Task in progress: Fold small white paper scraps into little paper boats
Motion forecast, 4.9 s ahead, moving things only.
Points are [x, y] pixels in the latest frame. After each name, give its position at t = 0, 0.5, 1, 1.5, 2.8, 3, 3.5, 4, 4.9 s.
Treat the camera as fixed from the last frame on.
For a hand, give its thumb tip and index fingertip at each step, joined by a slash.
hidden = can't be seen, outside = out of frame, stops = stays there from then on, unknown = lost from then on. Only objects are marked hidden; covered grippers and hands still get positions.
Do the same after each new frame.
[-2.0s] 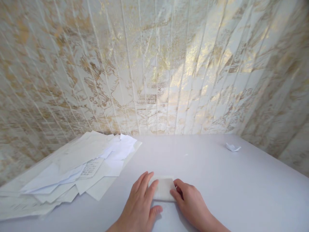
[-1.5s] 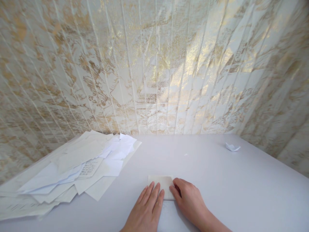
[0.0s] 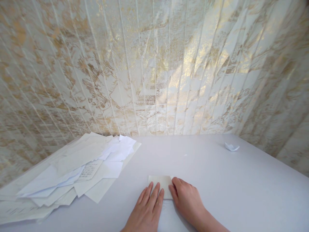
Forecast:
small folded white paper: [161, 186] [161, 185] [162, 185] [162, 185] [161, 188] [162, 188] [162, 187] [161, 188] [157, 193]
left hand: [162, 217]/[164, 192] [155, 213]/[164, 192] [156, 212]/[164, 191] [155, 210]/[163, 191] [157, 217]/[169, 197] [160, 218]/[169, 198] [155, 217]/[163, 196] [145, 220]/[151, 198] [156, 196]/[154, 181]
right hand: [173, 184]/[173, 190] [174, 184]/[174, 191] [174, 184]/[174, 189] [172, 200]/[167, 203] [172, 225]/[171, 197] [170, 217]/[176, 195] [167, 231]/[164, 194] [167, 231]/[164, 193] outside/[161, 196]

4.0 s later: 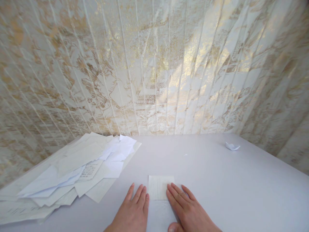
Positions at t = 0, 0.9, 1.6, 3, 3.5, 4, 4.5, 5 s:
small folded white paper: [161, 188] [158, 193] [166, 193] [168, 193] [166, 197] [168, 193] stops
left hand: [146, 219]/[152, 197] [156, 196]/[155, 181] [163, 193]/[162, 190] [160, 206]/[168, 207] [157, 196]/[158, 199] [160, 218]/[172, 204] [160, 219]/[173, 202] [160, 217]/[172, 201]
right hand: [168, 230]/[164, 193] outside/[161, 195] [176, 190]/[173, 176] [181, 207]/[172, 205] [177, 196]/[179, 207] [177, 193]/[180, 203] stops

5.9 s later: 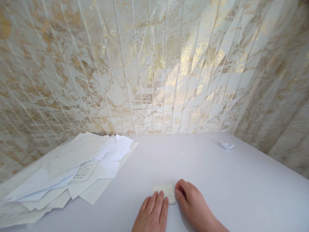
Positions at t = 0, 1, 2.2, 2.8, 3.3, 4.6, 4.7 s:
small folded white paper: [165, 192] [165, 192] [166, 198] [167, 200] [165, 209] [164, 202] [164, 203]
left hand: [162, 213]/[167, 200] [162, 213]/[167, 200] [167, 211]/[164, 200] [171, 201]/[173, 206] [169, 195]/[169, 198] [161, 193]/[161, 203] [160, 192]/[161, 202]
right hand: [178, 189]/[178, 195] [178, 191]/[175, 195] [181, 199]/[175, 207] [175, 189]/[175, 198] [173, 196]/[176, 207] [168, 202]/[172, 208] [169, 201]/[172, 209]

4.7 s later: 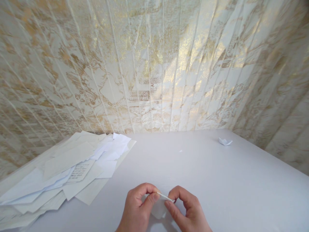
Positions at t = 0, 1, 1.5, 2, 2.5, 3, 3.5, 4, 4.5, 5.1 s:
small folded white paper: [162, 201] [160, 202] [162, 206] [163, 210] [161, 213] [161, 208] [161, 191] [162, 193] [167, 186] [164, 190]
left hand: [158, 191]/[159, 201] [156, 191]/[157, 200] [157, 199]/[161, 209] [160, 202]/[163, 213] [161, 200]/[161, 214] [159, 216]/[158, 211] [172, 201]/[170, 198] [172, 203]/[169, 201] [165, 195]/[160, 201] [165, 201]/[164, 202]
right hand: [167, 200]/[170, 207] [171, 202]/[172, 210] [167, 206]/[169, 213] [169, 206]/[172, 218] [166, 207]/[169, 215] [174, 201]/[175, 211] [173, 190]/[175, 199] [174, 190]/[177, 200] [179, 184]/[180, 192] [166, 195]/[164, 205]

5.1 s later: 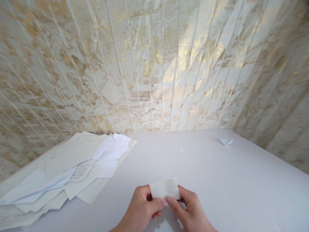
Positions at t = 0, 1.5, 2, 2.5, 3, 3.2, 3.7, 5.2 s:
small folded white paper: [165, 189] [163, 185] [164, 183] [160, 190] [161, 186] [161, 185] [160, 183] [159, 183]
left hand: [166, 201]/[165, 202] [157, 190]/[156, 175] [154, 191]/[154, 172] [152, 192]/[158, 201] [153, 203]/[160, 211] [155, 201]/[157, 208] [155, 195]/[153, 201] [154, 190]/[153, 198]
right hand: [167, 195]/[165, 205] [172, 190]/[176, 187] [171, 193]/[174, 200] [175, 200]/[166, 194] [171, 206]/[163, 197] [170, 204]/[165, 198] [168, 192]/[166, 199] [170, 191]/[168, 196]

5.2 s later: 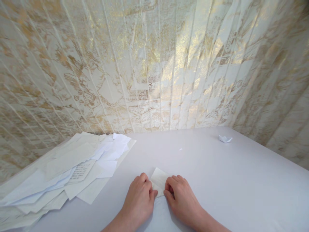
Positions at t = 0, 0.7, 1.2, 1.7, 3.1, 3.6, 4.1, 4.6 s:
left hand: [154, 189]/[153, 196] [157, 189]/[152, 195] [154, 192]/[151, 189] [146, 197]/[150, 178] [149, 195]/[162, 177] [154, 197]/[157, 204] [156, 191]/[154, 199] [157, 189]/[154, 198]
right hand: [170, 190]/[168, 194] [167, 189]/[167, 193] [168, 189]/[167, 193] [169, 190]/[166, 181] [172, 185]/[168, 192] [173, 198]/[167, 201] [170, 194]/[169, 198] [169, 190]/[169, 197]

